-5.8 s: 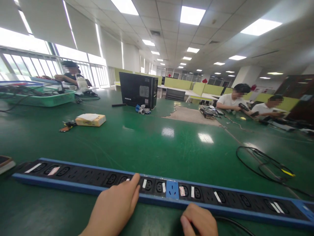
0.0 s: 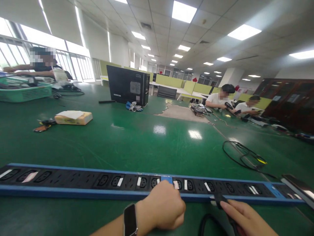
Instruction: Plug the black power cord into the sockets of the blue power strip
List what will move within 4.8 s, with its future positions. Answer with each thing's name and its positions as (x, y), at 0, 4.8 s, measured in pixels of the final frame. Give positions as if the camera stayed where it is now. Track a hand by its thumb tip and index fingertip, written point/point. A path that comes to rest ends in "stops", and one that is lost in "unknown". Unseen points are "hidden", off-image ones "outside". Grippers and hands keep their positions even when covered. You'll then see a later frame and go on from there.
black power cord with plug: (220, 200) (223, 185)
right hand: (218, 201)/(224, 219) (228, 180)/(240, 196)

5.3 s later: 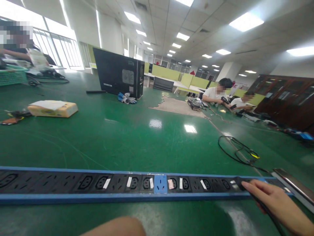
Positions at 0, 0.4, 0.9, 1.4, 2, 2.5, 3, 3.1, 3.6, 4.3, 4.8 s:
black power cord with plug: hidden hidden hidden hidden (204, 184) (199, 183) (201, 187) (201, 186) (201, 186) (201, 184) (196, 185)

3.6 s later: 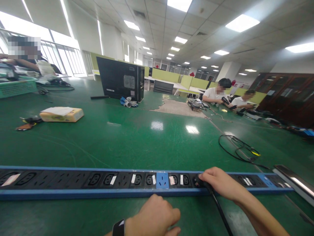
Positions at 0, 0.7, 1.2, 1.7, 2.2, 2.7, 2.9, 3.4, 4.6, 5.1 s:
black power cord with plug: (201, 181) (200, 179) (196, 181) (204, 171) (244, 179) (238, 179) (240, 180) (271, 170) (267, 182) (272, 180)
left hand: (175, 235)/(169, 227) (175, 234)/(169, 227) (181, 219)/(175, 218) (183, 195)/(183, 172) (182, 194)/(183, 172) stops
right hand: (199, 174)/(210, 183) (199, 174)/(211, 182) (196, 175)/(204, 187) (204, 169)/(215, 182) (246, 174)/(252, 189) (239, 175)/(244, 185) (237, 178)/(241, 186) (277, 172)/(280, 179) (263, 179)/(265, 183) unknown

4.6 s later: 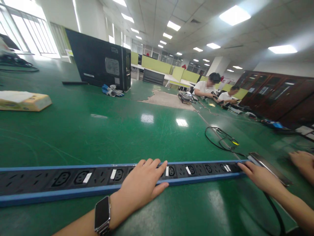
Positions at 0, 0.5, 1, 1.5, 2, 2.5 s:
black power cord with plug: (242, 167) (245, 166) (249, 164) (245, 165) hidden hidden
left hand: (166, 184)/(168, 164) (166, 183)/(167, 164) (166, 183)/(168, 164) (166, 184)/(168, 164) (167, 185)/(168, 164) (145, 182)/(147, 164)

